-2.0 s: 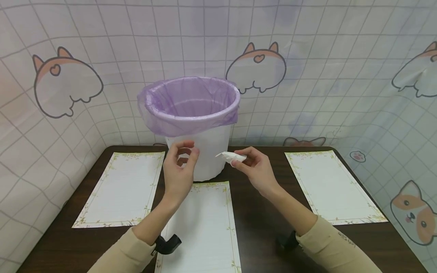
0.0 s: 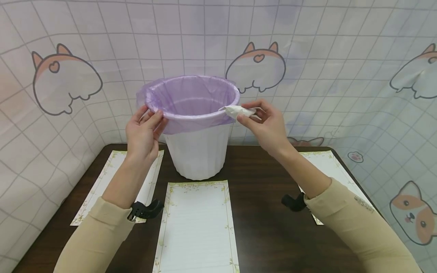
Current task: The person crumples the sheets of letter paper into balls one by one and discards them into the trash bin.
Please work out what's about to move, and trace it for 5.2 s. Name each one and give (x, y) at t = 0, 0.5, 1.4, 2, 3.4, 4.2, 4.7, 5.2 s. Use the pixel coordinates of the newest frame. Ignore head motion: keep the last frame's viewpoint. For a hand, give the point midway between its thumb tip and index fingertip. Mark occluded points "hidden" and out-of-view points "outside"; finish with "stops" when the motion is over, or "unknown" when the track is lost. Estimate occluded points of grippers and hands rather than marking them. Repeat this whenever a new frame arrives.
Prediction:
crumpled white paper wad: (238, 111) (224, 90) hidden hidden hidden hidden hidden hidden
white letter paper with floral border: (197, 224) (197, 224) (197, 224) (197, 224) (197, 224) (197, 224) (201, 226) (210, 227)
left hand: (160, 108) (159, 108) (159, 107) (157, 107) (172, 158) (192, 200) (197, 214) (207, 216)
right hand: (240, 114) (226, 95) (210, 91) (223, 104) (224, 176) (212, 197) (219, 206) (224, 201)

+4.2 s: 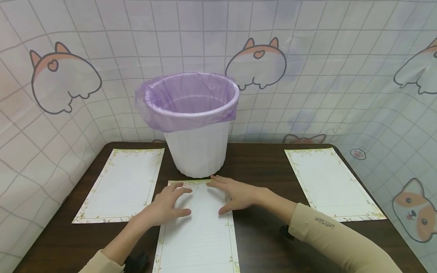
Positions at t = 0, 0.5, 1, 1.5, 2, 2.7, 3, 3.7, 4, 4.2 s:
white letter paper with floral border: (197, 223) (201, 224) (211, 226) (232, 224) (249, 218) (256, 208) (251, 205) (245, 199) (243, 197) (241, 198)
left hand: (192, 198) (197, 213) (207, 215) (209, 217) (213, 220) (220, 215) (223, 207) (216, 205) (210, 200) (206, 197)
right hand: (212, 196) (220, 205) (224, 200) (240, 194) (255, 190) (265, 183) (265, 182) (262, 179) (262, 174) (262, 170)

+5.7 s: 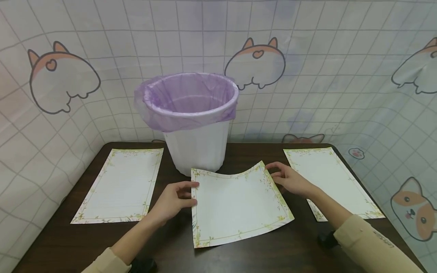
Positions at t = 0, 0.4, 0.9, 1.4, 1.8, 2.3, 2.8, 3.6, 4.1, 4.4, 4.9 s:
white letter paper with floral border: (236, 207) (233, 207) (231, 209) (230, 209) (230, 210) (231, 209) (229, 204) (226, 203) (223, 201) (219, 199) (217, 197)
left hand: (199, 191) (202, 191) (205, 191) (207, 192) (208, 186) (211, 186) (213, 186) (217, 184) (214, 182) (211, 180) (210, 180)
right hand: (265, 171) (251, 176) (240, 190) (237, 190) (233, 190) (231, 186) (229, 179) (227, 174) (229, 170) (231, 175) (226, 192)

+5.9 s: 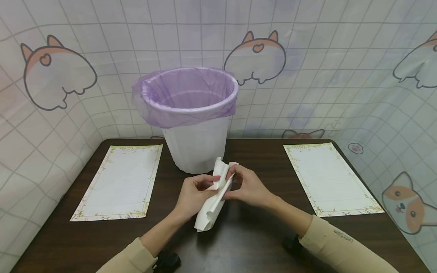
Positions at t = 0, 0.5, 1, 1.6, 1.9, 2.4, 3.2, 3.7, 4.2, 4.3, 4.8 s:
white letter paper with floral border: (215, 195) (217, 192) (220, 183) (222, 173) (221, 172) (220, 171) (219, 169) (216, 163) stops
left hand: (219, 182) (218, 179) (217, 185) (218, 176) (218, 173) (213, 169) (213, 165) (209, 157) stops
right hand: (223, 186) (229, 181) (235, 173) (232, 178) (230, 182) (227, 177) (222, 174) (221, 164) (224, 163) stops

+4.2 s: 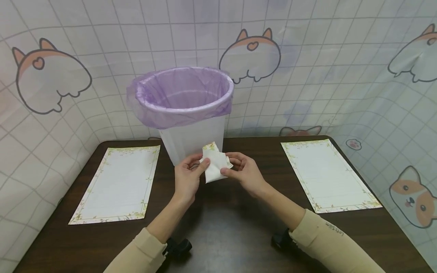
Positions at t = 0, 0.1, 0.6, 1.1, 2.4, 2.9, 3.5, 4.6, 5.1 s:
white letter paper with floral border: (216, 163) (216, 163) (215, 161) (213, 163) (220, 166) (219, 170) (219, 173) (221, 167) (219, 168)
left hand: (208, 157) (208, 157) (208, 154) (205, 154) (220, 166) (221, 170) (221, 175) (218, 165) (216, 165)

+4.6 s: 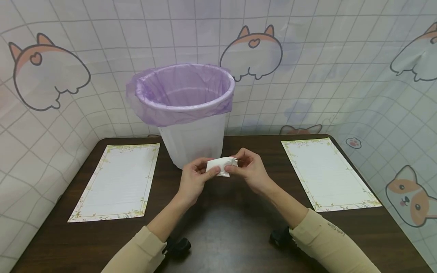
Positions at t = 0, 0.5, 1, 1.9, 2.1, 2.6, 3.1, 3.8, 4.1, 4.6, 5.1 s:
white letter paper with floral border: (222, 165) (220, 166) (223, 170) (219, 164) (219, 161) (218, 159) (216, 159) (215, 164) (216, 166) (213, 162) (220, 157)
left hand: (218, 164) (217, 164) (218, 165) (210, 161) (208, 161) (211, 156) (211, 156) (211, 157) (211, 158) (208, 156) (214, 159)
right hand: (228, 164) (223, 163) (226, 166) (222, 165) (222, 164) (220, 161) (220, 163) (219, 164) (220, 165) (221, 157) (221, 156)

